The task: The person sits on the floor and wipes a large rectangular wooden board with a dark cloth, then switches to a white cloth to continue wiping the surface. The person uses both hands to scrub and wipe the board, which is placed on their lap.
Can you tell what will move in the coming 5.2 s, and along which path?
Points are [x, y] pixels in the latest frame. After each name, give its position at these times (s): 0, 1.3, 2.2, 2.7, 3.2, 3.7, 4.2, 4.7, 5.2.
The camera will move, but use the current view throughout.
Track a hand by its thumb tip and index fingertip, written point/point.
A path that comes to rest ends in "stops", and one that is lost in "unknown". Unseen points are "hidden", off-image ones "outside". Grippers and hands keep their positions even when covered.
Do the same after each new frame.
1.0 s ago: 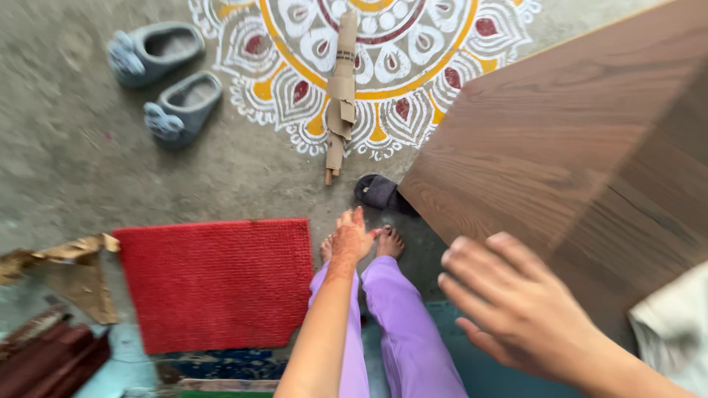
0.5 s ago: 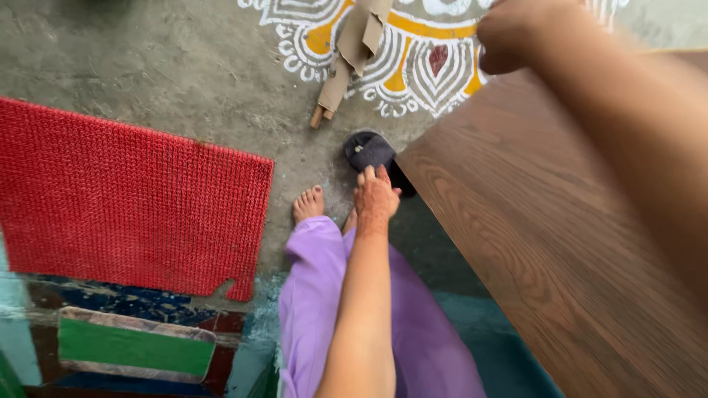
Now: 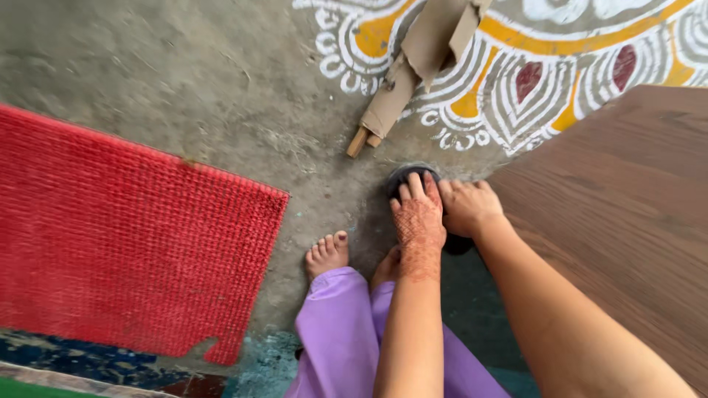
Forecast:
dark slide slipper: [426, 199] [337, 261] outside outside [658, 160] [580, 192] [548, 216] [541, 213] [519, 258]
left hand: [431, 207]/[421, 176] outside/[345, 333] unknown
right hand: [443, 215]/[445, 192] [521, 373]/[557, 336] [706, 292]/[702, 294] outside outside outside [676, 366]/[662, 359] outside/[688, 357] [660, 321]/[641, 320]

